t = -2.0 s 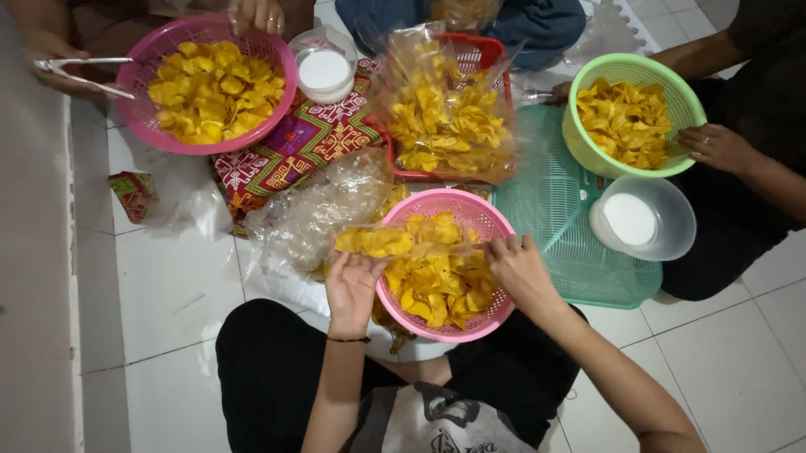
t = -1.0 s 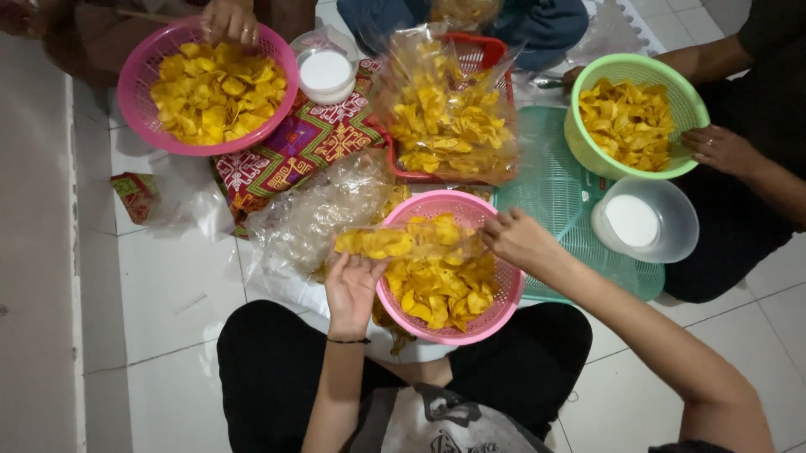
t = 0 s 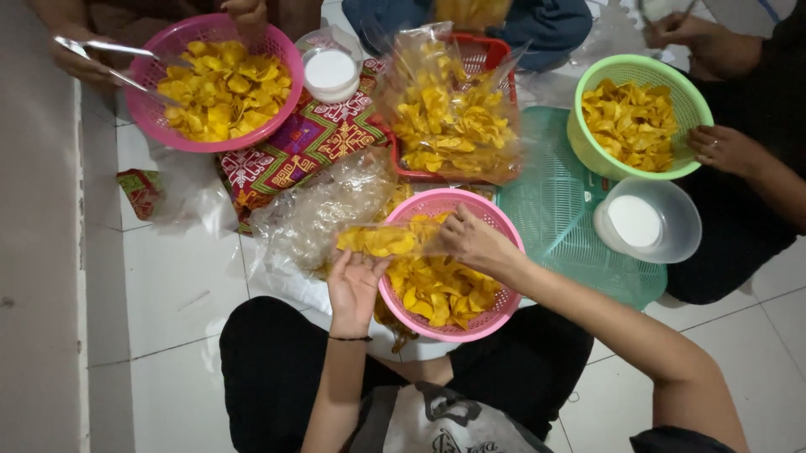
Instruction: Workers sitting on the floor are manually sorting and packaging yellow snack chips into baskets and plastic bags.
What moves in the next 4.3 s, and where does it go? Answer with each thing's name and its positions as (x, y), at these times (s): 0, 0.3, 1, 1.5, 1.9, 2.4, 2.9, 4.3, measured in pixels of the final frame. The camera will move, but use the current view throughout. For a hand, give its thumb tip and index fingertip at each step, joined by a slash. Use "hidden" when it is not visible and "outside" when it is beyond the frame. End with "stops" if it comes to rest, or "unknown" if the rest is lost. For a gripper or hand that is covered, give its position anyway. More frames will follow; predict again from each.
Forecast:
metal tongs: (438, 238) (467, 243) (486, 251) (484, 268) (482, 266) (480, 267) (476, 269) (475, 242)
right hand: (455, 243)/(457, 239) (487, 233)/(485, 232) (502, 248)/(491, 242) (493, 274)/(484, 266) (492, 268)/(487, 259) (486, 278)/(482, 269) (482, 278)/(482, 273) (494, 244)/(480, 235)

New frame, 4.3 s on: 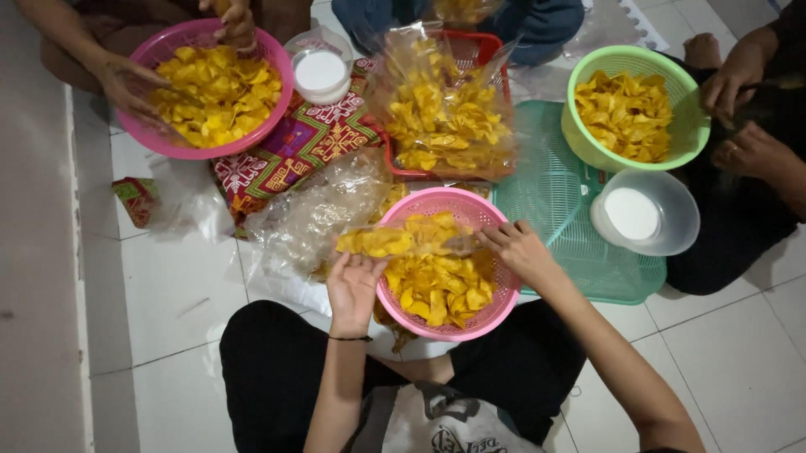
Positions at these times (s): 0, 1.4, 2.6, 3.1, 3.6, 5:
metal tongs: (471, 242) (489, 247) (485, 256) (459, 246) (467, 240) (530, 269)
left hand: (345, 251)/(349, 253) (341, 245)/(347, 245) (342, 250)/(344, 235) (337, 241)/(343, 241) (344, 238)/(349, 238) (361, 248)/(347, 220)
right hand: (490, 243)/(475, 234) (496, 261)/(493, 248) (500, 267)/(492, 254) (476, 250)/(472, 246) (475, 253)/(477, 248) (569, 290)/(557, 256)

